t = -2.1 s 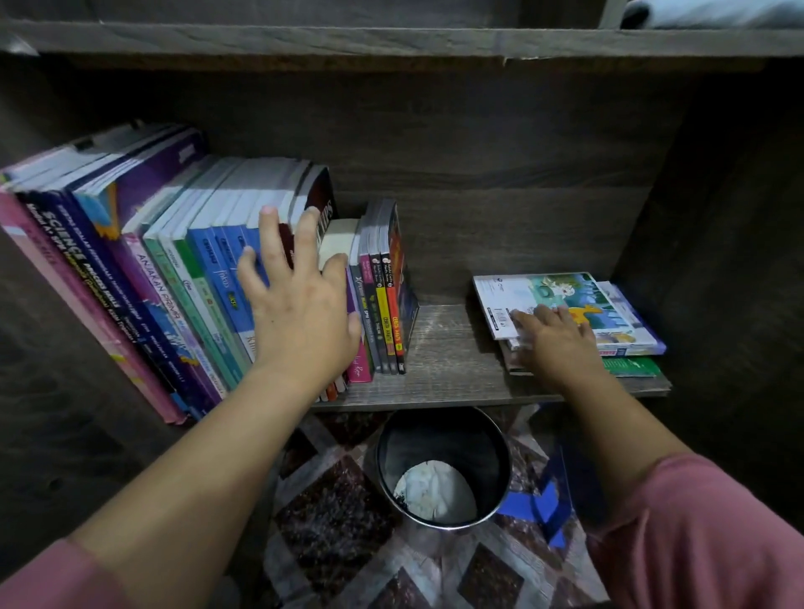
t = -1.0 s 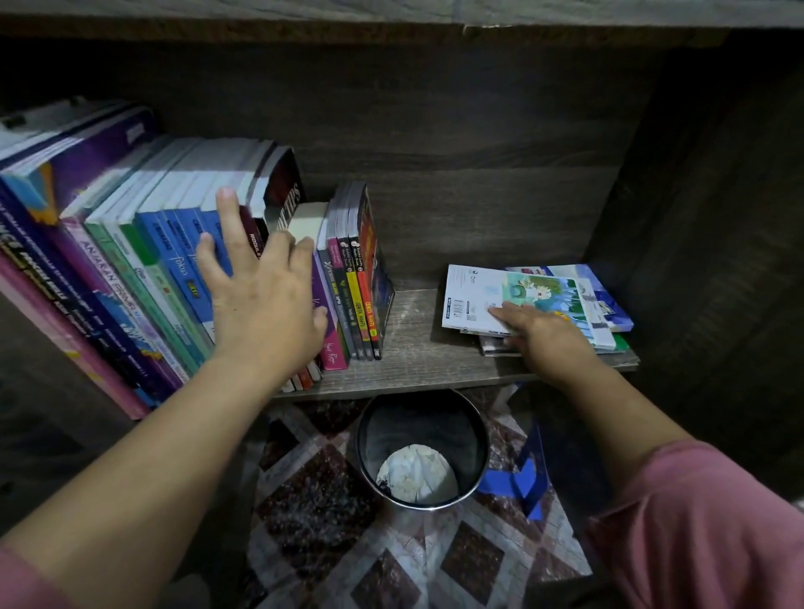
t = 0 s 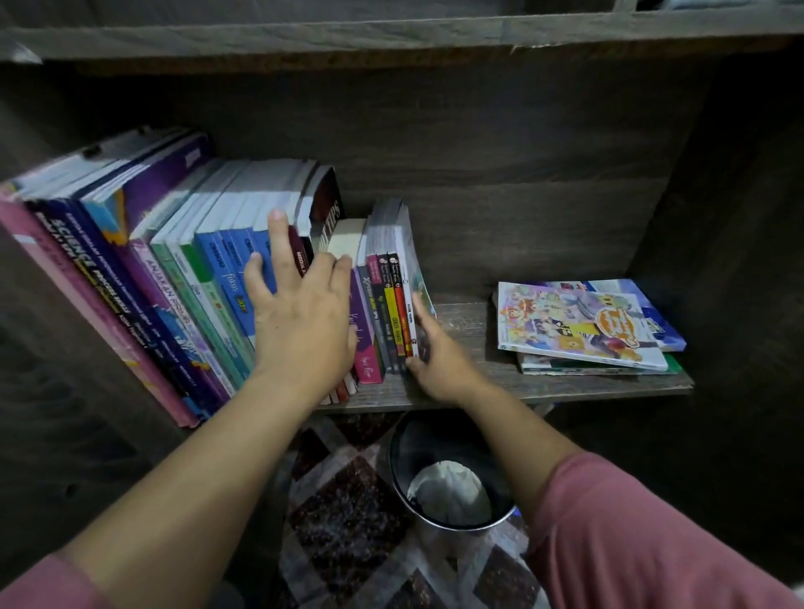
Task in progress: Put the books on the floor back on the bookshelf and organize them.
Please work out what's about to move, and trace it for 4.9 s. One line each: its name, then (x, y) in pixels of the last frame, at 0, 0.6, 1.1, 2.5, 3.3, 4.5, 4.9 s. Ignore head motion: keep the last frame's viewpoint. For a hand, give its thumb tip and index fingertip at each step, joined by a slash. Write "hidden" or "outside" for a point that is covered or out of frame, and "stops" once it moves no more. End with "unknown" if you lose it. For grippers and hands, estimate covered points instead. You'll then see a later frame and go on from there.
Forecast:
white comic with teal and yellow cover: (413, 283) (448, 240) (497, 293) (411, 299) stops
white comic with colorful cartoon cover: (578, 324) (578, 324) (578, 324) (582, 325) (432, 282) (423, 293) (423, 293)
blue paperback: (651, 316) (651, 316) (651, 316) (651, 316) (651, 316) (603, 316) (609, 314)
left hand: (358, 326)/(337, 251) (373, 319)/(343, 244) (475, 334)/(454, 302) (354, 304)/(367, 236) (352, 303)/(369, 238) (361, 302)/(365, 237) (361, 335)/(359, 263)
right hand: (403, 361)/(409, 292) (499, 295)/(503, 290) (531, 282)/(512, 257) (487, 345)/(495, 314) (451, 276)/(457, 231) (549, 328)/(587, 316) (582, 333)/(655, 329)

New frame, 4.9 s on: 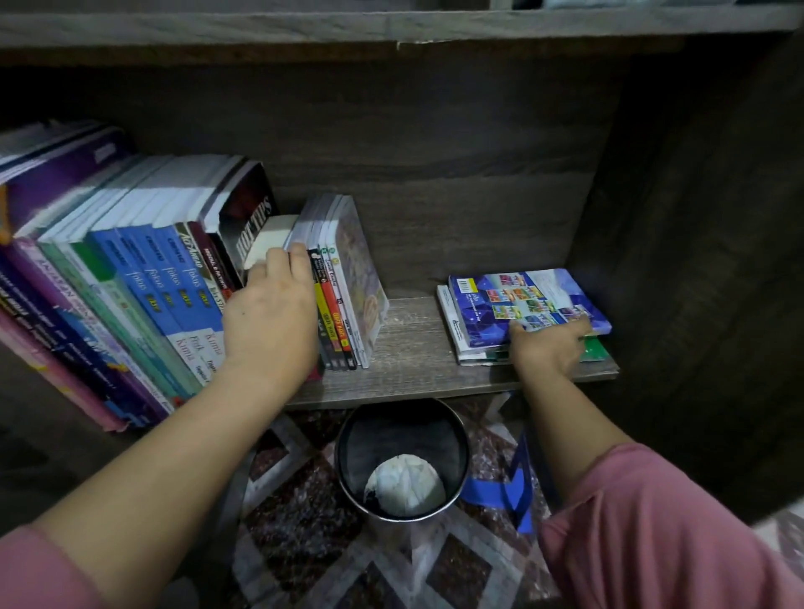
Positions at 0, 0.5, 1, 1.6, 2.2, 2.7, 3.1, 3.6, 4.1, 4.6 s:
blue paperback: (528, 305) (483, 291) (362, 255) (342, 264) (349, 284) stops
dark comic with green-topped spine: (452, 326) (452, 326) (452, 326) (452, 326) (475, 304) (493, 305) (489, 289) (357, 265) (360, 280) (360, 280)
green paperback: (590, 350) (590, 350) (590, 350) (590, 350) (590, 350) (590, 350) (590, 350) (590, 350) (590, 350) (521, 323)
left hand: (284, 331)/(279, 260) (282, 322)/(276, 267) (272, 320)/(282, 254) (310, 320)/(296, 250) (320, 311)/(294, 234) (319, 313)/(300, 248) (313, 309)/(302, 247) (286, 311)/(298, 242) (287, 299)/(295, 247) (301, 294)/(296, 248)
right hand: (514, 324)/(582, 318) (478, 294)/(495, 293) (370, 320)/(377, 299) (364, 323)/(367, 283) (452, 357)/(453, 339) (478, 323)/(513, 336) (478, 304)/(491, 307) (384, 324)/(389, 316) (411, 334)/(408, 317) (465, 340)/(528, 324)

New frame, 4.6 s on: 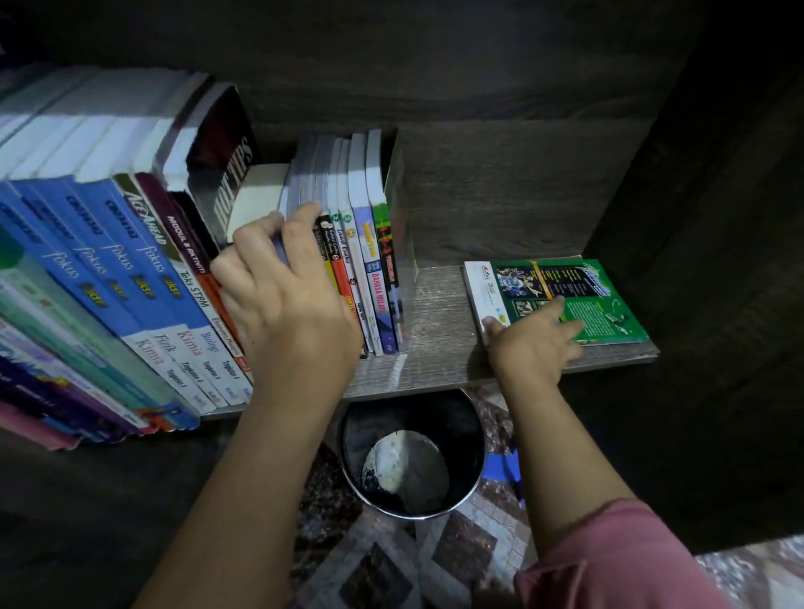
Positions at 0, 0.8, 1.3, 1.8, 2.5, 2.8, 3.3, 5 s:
blue paperback: (374, 267) (374, 267) (374, 267) (374, 267) (374, 267) (374, 267) (374, 267) (230, 397)
green paperback: (555, 301) (467, 234) (401, 254) (394, 251) stops
pink and gray paperback: hidden (547, 298) (547, 298) (547, 293) (519, 249) (419, 240) (412, 251) (369, 168)
left hand: (306, 275)/(299, 213) (321, 280)/(299, 213) (334, 276)/(302, 212) (337, 275)/(304, 215) (338, 271)/(301, 212) (337, 269)/(301, 211) (331, 261)/(303, 185) (225, 339)/(221, 190)
right hand: (490, 320)/(563, 303) (450, 304)/(469, 268) (420, 335)/(403, 272) (486, 317)/(572, 305) (485, 291)/(498, 274) (441, 315)/(437, 301) (394, 323)/(406, 250) (310, 271)/(263, 198)

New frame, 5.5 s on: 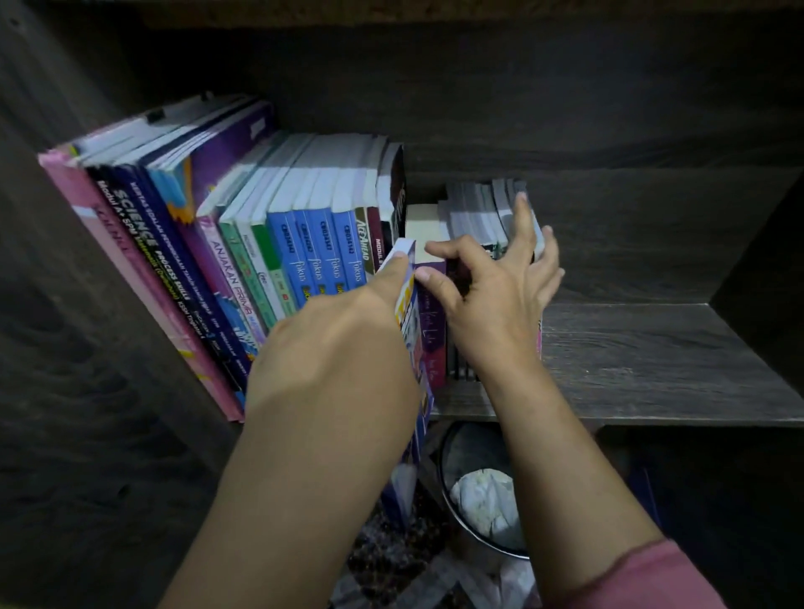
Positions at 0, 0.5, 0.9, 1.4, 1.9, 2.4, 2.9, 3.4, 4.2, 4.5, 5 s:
blue paperback: (437, 353) (440, 329) (415, 247) (428, 279) (423, 228) stops
dark comic with green-topped spine: (551, 264) (551, 264) (551, 264) (551, 264) (551, 264) (551, 264) (551, 264) (551, 264) (551, 264) (574, 235) (606, 196)
pink and gray paperback: (530, 226) (586, 221) (550, 250) (540, 282) (542, 282) (544, 269) (545, 265) (541, 210) (549, 325) (551, 328) (613, 215)
thin comics with pink and yellow spines: (467, 220) (516, 217) (512, 287) (512, 287) (512, 287) (509, 212) (498, 202) (492, 238) (436, 399) (459, 383) (506, 371)
thick purple novel: (430, 295) (472, 288) (449, 222) (449, 222) (449, 222) (449, 222) (449, 222) (449, 222) (449, 222) (452, 275) (514, 285)
thin gray book: hidden (484, 227) (458, 228) (458, 228) (458, 228) (458, 228) (458, 228) (458, 228) (458, 228) (490, 223) (563, 212)
right hand: (415, 265)/(430, 254) (456, 291)/(481, 259) (506, 306)/(505, 219) (501, 359)/(514, 313) (519, 381)/(548, 313) (512, 325)/(533, 253) (498, 329)/(527, 254) (489, 316)/(552, 207) (423, 273)/(457, 235) (427, 274)/(421, 241) (477, 276)/(505, 257)

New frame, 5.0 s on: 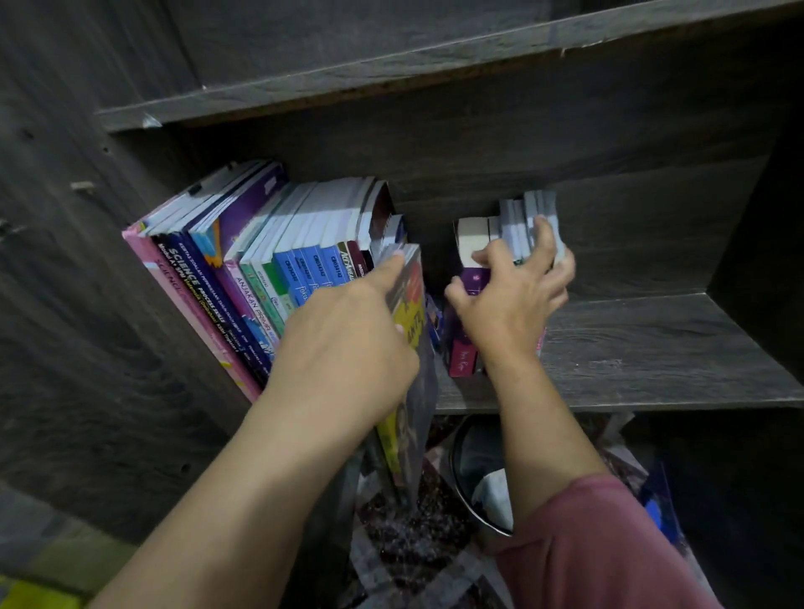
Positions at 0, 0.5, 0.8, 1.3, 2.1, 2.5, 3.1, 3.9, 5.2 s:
dark comic with green-topped spine: (534, 213) (470, 276) stops
pink and gray paperback: (553, 226) (515, 222) (520, 273) (519, 282) (527, 286) (502, 274) (483, 242) stops
thin comics with pink and yellow spines: (412, 352) (423, 251) (422, 286) (408, 263) stops
thick purple novel: (471, 291) (453, 298) (453, 298) (449, 232) (447, 294) (480, 406) (533, 259) (506, 289) (487, 297)
thin gray book: (495, 231) (485, 299) (485, 299) (485, 299) (485, 299) (485, 299) (485, 299) (430, 254) hidden
left hand: (402, 315)/(401, 223) (424, 270)/(416, 216) (398, 332)/(394, 257) (449, 307)/(440, 222) (462, 338)/(431, 277) (472, 316)/(454, 259) (533, 253)/(514, 219) (421, 332)/(412, 296) unknown
right hand: (453, 286)/(475, 268) (465, 290)/(466, 229) (495, 301)/(523, 223) (517, 325)/(508, 274) (523, 329)/(509, 280) (520, 355)/(500, 311) (525, 375)/(540, 297) (478, 337)/(515, 261) (472, 373)/(493, 306)

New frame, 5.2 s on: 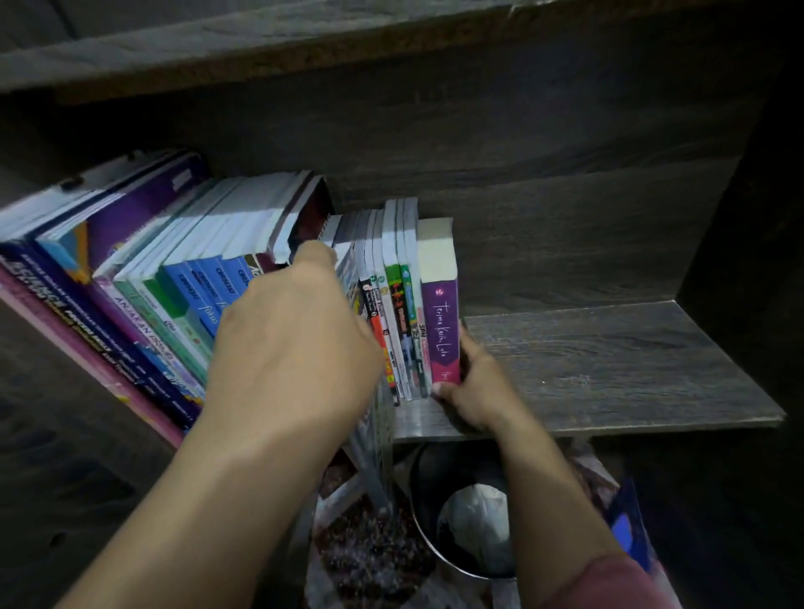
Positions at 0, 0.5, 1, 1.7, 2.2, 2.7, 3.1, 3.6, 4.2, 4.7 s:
blue paperback: (329, 231) (329, 231) (329, 231) (329, 231) (329, 231) (329, 231) (329, 231) (329, 231) (339, 261) (377, 286)
dark comic with green-topped spine: (400, 304) (400, 304) (400, 304) (400, 304) (381, 246) (378, 273) (304, 393) (266, 429) (263, 421) (306, 395)
green paperback: (411, 304) (411, 304) (411, 304) (411, 304) (411, 304) (411, 304) (411, 304) (411, 304) (386, 246) hidden
pink and gray paperback: (420, 308) (420, 308) (420, 308) (420, 308) (420, 308) (420, 308) (420, 308) (420, 308) (409, 234) hidden
thin comics with pink and yellow spines: (352, 239) (352, 239) (352, 239) (352, 239) (352, 239) (352, 239) (352, 239) (352, 239) (342, 280) (387, 295)
thick purple novel: (441, 311) (435, 247) (435, 247) (434, 312) (434, 301) (437, 307) (411, 251) (409, 255) (427, 323) (436, 244)
thin gray book: hidden (475, 390) (463, 266) (445, 306) (452, 290) (463, 243) (421, 239) (413, 344) (427, 350) hidden
right hand: (429, 395)/(452, 318) (535, 382)/(503, 338) (446, 382)/(456, 318) (440, 329)/(435, 240) (440, 337)/(436, 241) (437, 338)/(438, 241) (329, 304)/(397, 247) (321, 280)/(403, 246) (336, 301)/(362, 227) (368, 313)/(411, 222)

